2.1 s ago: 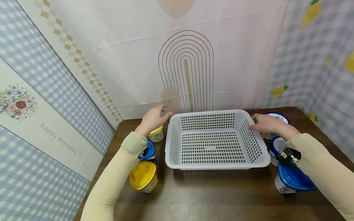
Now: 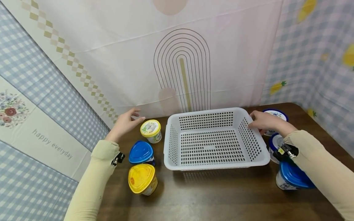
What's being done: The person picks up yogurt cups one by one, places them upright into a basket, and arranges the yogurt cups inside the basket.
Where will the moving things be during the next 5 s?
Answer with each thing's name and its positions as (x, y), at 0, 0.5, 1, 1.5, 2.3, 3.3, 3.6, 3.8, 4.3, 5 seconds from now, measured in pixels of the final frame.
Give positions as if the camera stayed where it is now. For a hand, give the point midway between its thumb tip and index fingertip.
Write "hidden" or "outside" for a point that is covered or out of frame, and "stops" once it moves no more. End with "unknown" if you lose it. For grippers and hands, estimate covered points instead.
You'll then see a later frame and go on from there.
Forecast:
round yogurt cup with yellow-rimmed lid: (152, 131) (152, 131) (152, 131) (152, 131) (153, 130) (153, 130) (153, 131) (154, 131) (151, 130) (150, 121)
left hand: (144, 114) (145, 120) (146, 125) (148, 129) (150, 129) (152, 128) (151, 129) (151, 129) (150, 127) (146, 118)
right hand: (250, 122) (249, 122) (249, 123) (247, 127) stops

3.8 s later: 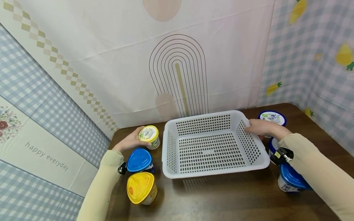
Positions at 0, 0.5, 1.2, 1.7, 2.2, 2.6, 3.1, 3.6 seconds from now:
round yogurt cup with yellow-rimmed lid: (149, 137) (147, 135) (144, 126) (147, 121) (154, 119) (161, 118) (171, 118) (180, 116)
left hand: (149, 134) (147, 133) (143, 124) (146, 119) (153, 117) (160, 115) (171, 115) (180, 114)

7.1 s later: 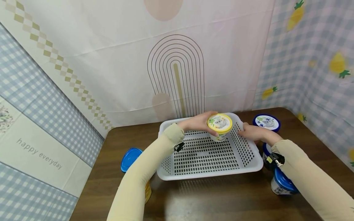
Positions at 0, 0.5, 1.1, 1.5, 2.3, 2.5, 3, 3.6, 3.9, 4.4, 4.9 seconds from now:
round yogurt cup with yellow-rimmed lid: (220, 126) (222, 129) (220, 132) (221, 133) (222, 134) (222, 133) stops
left hand: (219, 123) (222, 125) (221, 128) (221, 129) (222, 130) (222, 130) (224, 129) stops

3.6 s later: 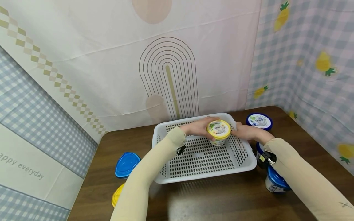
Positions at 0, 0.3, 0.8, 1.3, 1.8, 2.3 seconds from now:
left hand: (219, 129) (219, 129) (219, 129) (218, 127) (214, 111) (208, 101)

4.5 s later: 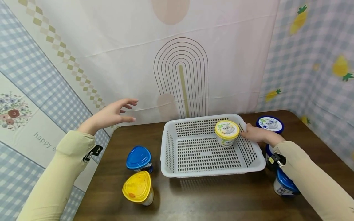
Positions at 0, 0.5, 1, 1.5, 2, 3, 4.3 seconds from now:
left hand: (139, 110) (138, 126) (134, 139) (133, 149) (134, 154) (139, 156) (137, 155)

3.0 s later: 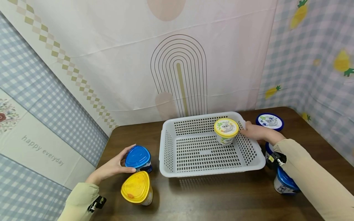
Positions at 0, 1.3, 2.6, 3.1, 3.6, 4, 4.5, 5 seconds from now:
yogurt cup with blue triangular lid: (139, 160) (137, 159) (133, 143) (140, 137) (150, 131) (158, 128) (169, 124) (179, 121)
left hand: (137, 156) (135, 155) (130, 138) (137, 134) (147, 128) (156, 125) (166, 121) (177, 117)

